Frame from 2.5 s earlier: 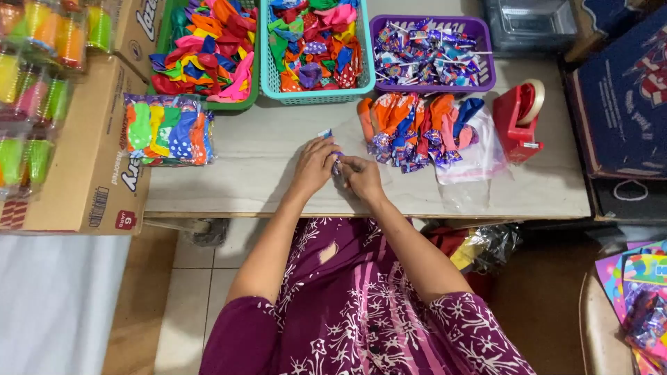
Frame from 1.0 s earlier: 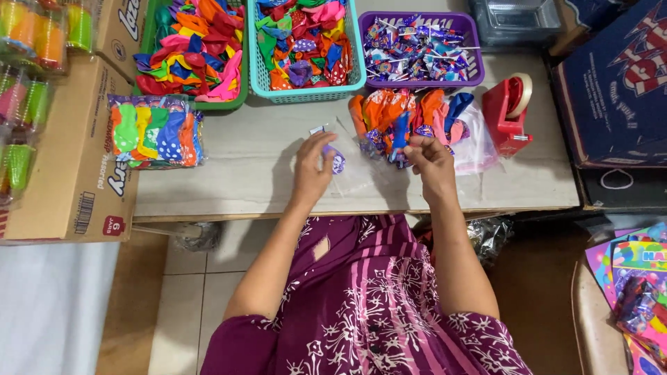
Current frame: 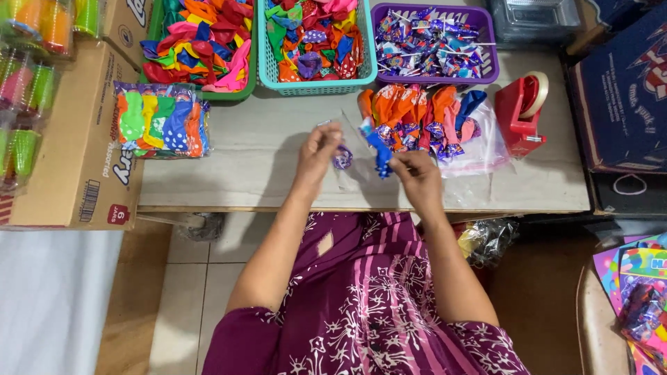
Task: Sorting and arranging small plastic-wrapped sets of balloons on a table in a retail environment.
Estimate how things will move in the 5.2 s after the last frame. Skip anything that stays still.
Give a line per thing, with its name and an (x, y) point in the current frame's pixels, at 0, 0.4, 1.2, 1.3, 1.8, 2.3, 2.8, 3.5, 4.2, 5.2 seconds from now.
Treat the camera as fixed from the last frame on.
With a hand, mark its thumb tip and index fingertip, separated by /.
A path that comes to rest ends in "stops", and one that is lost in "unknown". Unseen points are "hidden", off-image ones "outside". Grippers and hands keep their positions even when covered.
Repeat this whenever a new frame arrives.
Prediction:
purple balloon with wrapped candy: (339, 152) (331, 137) (331, 135) (331, 134) (332, 136) stops
blue polka-dot balloon with wrapped candy: (380, 152) (385, 190) (395, 189) (393, 191) (364, 169) (339, 134) (339, 132) (343, 134) stops
left hand: (339, 135)/(337, 128) (358, 179)/(359, 144) (357, 156)/(363, 145) (357, 155)/(363, 145) (364, 154)/(367, 143) (359, 153)/(364, 141) (361, 156)/(366, 142) (373, 174)/(369, 154) (383, 156)/(385, 140) (384, 156)/(392, 145)
right hand: (391, 163)/(392, 158) (392, 194)/(392, 188) (410, 193)/(411, 189) (406, 195)/(406, 191) (370, 166)/(367, 163) (356, 161)/(354, 162) (361, 156)/(359, 156) (422, 151)/(419, 143) (412, 140)/(412, 137) (401, 141)/(412, 133)

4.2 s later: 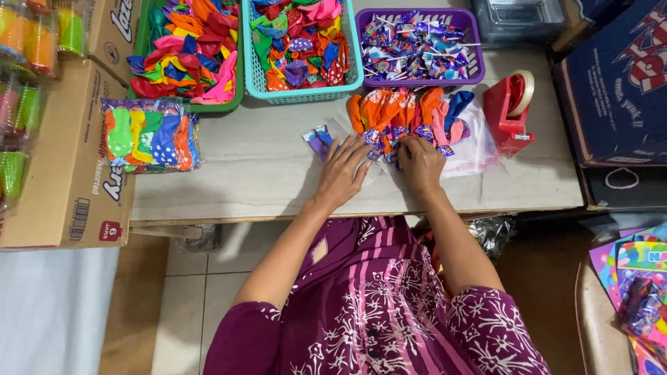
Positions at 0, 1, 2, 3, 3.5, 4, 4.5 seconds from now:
purple balloon with wrapped candy: (318, 147) (318, 147) (318, 147) (322, 160) (314, 145) stops
blue polka-dot balloon with wrapped candy: (327, 141) (327, 141) (327, 141) (334, 155) (322, 139) (325, 140) (320, 142)
orange printed balloon with wrapped candy: hidden (397, 130) (403, 143) (387, 158) (369, 186) (355, 164) (331, 137)
left hand: (372, 163)/(373, 147) (374, 163)/(381, 152) (408, 150)/(410, 131) (346, 163)/(327, 131) (350, 156)/(355, 143) (352, 159)/(362, 146) (353, 158)/(362, 142)
right hand: (402, 145)/(401, 142) (391, 147)/(401, 138) (419, 137)/(418, 130) (397, 171)/(398, 165) (383, 198)/(385, 194) (357, 168)/(358, 167) (352, 158)/(354, 159)

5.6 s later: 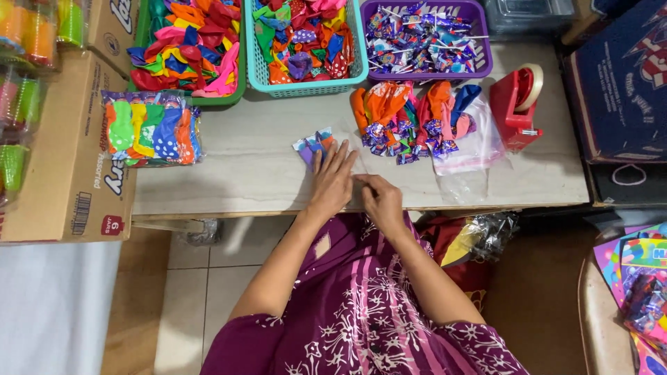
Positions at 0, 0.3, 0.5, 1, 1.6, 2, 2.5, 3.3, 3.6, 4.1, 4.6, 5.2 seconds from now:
clear plastic bag: (331, 159) (336, 158) (332, 152) (328, 153) (328, 153) (325, 151) (326, 151) (329, 149) stops
green balloon with wrapped candy: (410, 117) (410, 117) (417, 138) (417, 151) (373, 166) (386, 176) (372, 187) (348, 148) (341, 136) (341, 130) (346, 132) (345, 135)
left hand: (349, 176)/(358, 152) (352, 175)/(357, 163) (354, 169)/(355, 155) (400, 175)/(410, 149) (365, 152)/(365, 151) (350, 184)/(353, 150) (357, 156)/(361, 149) (361, 158)/(368, 149) (361, 157)/(367, 148) (363, 159)/(368, 150) (363, 165)/(369, 154) (372, 171)/(378, 155)
right hand: (365, 187)/(354, 178) (426, 179)/(417, 169) (412, 163)/(419, 155) (418, 158)/(424, 151) (382, 176)/(382, 167) (399, 186)/(401, 176) (389, 198)/(389, 191) (363, 171)/(359, 171) (356, 179)/(352, 162) (355, 177)/(352, 161) (389, 180)/(379, 173) (405, 153)/(398, 145)

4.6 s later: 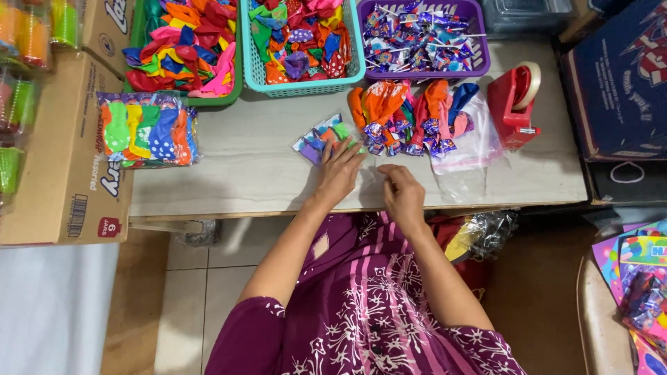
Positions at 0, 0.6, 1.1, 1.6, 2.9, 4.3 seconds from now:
clear plastic bag: (329, 146) (328, 148) (325, 150) (325, 150) (323, 145) (307, 145)
purple balloon with wrapped candy: (310, 153) (308, 158) (308, 158) (308, 158) (303, 155) (286, 156)
orange printed balloon with wrapped candy: (328, 136) (329, 143) (329, 143) (329, 143) (320, 137) (303, 137)
orange balloon with wrapped candy: hidden (400, 131) (393, 155) (369, 161) (358, 163) (338, 154)
left hand: (359, 165)/(366, 154) (368, 172)/(374, 155) (398, 167)/(408, 142) (359, 143)/(357, 141) (355, 153)/(358, 145) (330, 144)/(333, 134)
right hand: (386, 180)/(375, 173) (402, 152)/(394, 145) (413, 152)/(410, 146) (373, 165)/(375, 158) (361, 172)/(361, 168) (346, 159)/(346, 154)

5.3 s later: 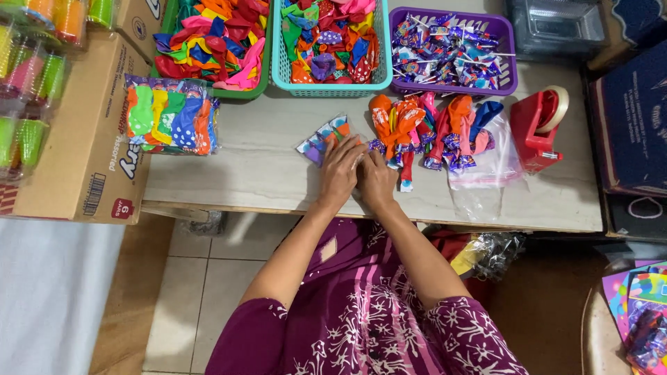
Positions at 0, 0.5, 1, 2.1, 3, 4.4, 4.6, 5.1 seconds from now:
clear plastic bag: (332, 147) (333, 145) (335, 147) (333, 148) (333, 148) (336, 135) stops
purple balloon with wrapped candy: (313, 155) (312, 155) (313, 155) (313, 154) (313, 154) (311, 130) stops
blue polka-dot balloon with wrapped candy: hidden hidden (321, 147) (326, 151) (326, 151) (327, 131) stops
orange printed balloon with wrapped candy: (330, 140) (330, 138) (332, 140) (334, 143) (334, 143) (335, 127) stops
red balloon with wrapped candy: (406, 167) (406, 167) (406, 167) (402, 174) (390, 189) (328, 147) (316, 134) (316, 135)
left hand: (360, 156)/(367, 145) (358, 157)/(367, 146) (361, 170)/(362, 147) (401, 181)/(405, 167) (355, 187)/(337, 151) (334, 156)/(334, 155) (332, 157)/(332, 155) (334, 161)/(324, 146)
right hand: (359, 161)/(359, 159) (361, 160)/(360, 161) (380, 172)/(373, 164) (411, 181)/(433, 150) (402, 195)/(401, 191) (338, 152)/(338, 147) (333, 154)/(335, 149) (336, 159)/(340, 156)

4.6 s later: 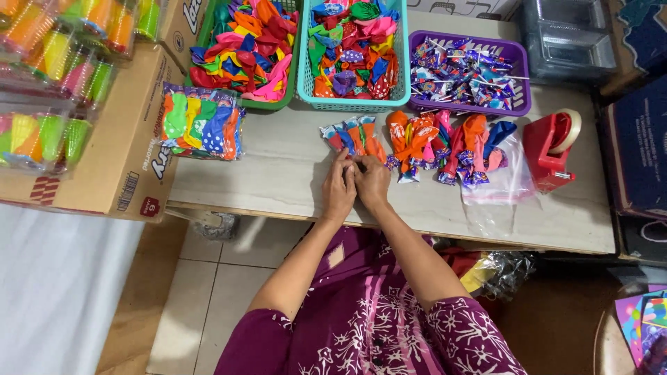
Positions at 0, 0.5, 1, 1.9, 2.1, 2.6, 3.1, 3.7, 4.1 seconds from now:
clear plastic bag: (353, 145) (355, 144) (352, 143) (386, 142) stops
blue polka-dot balloon with wrapped candy: (346, 141) (349, 142) (346, 136) hidden hidden hidden (384, 132) stops
orange printed balloon with wrapped candy: (355, 139) (358, 140) (355, 135) (393, 137) (394, 136) (394, 133) stops
green balloon with wrapped candy: (363, 136) (365, 137) (361, 138) (398, 143) hidden hidden hidden hidden hidden
orange balloon with wrapped candy: (372, 140) (372, 140) (373, 144) (410, 146) (414, 141) (415, 142) (414, 133) stops
red balloon with wrapped candy: (338, 144) (339, 144) hidden hidden hidden hidden (374, 133) stops
orange polka-dot balloon with wrapped candy: hidden hidden hidden (457, 145) (457, 145) (452, 146) (457, 152) (420, 163) (428, 189)
left hand: (352, 167)/(352, 165) (354, 170)/(345, 155) (358, 150)/(359, 133) (385, 147)/(399, 131) (409, 163)/(422, 149) (405, 152)/(416, 134) (425, 151)/(438, 137) (416, 142)/(409, 138) (389, 174)/(397, 141)
right hand: (351, 164)/(353, 160) (355, 169)/(359, 166) (392, 144)/(393, 130) (496, 146)/(494, 133) (490, 167)/(484, 157) (448, 171)/(450, 159) (489, 159)/(487, 156) (423, 171)/(426, 166) (434, 196)/(431, 195)

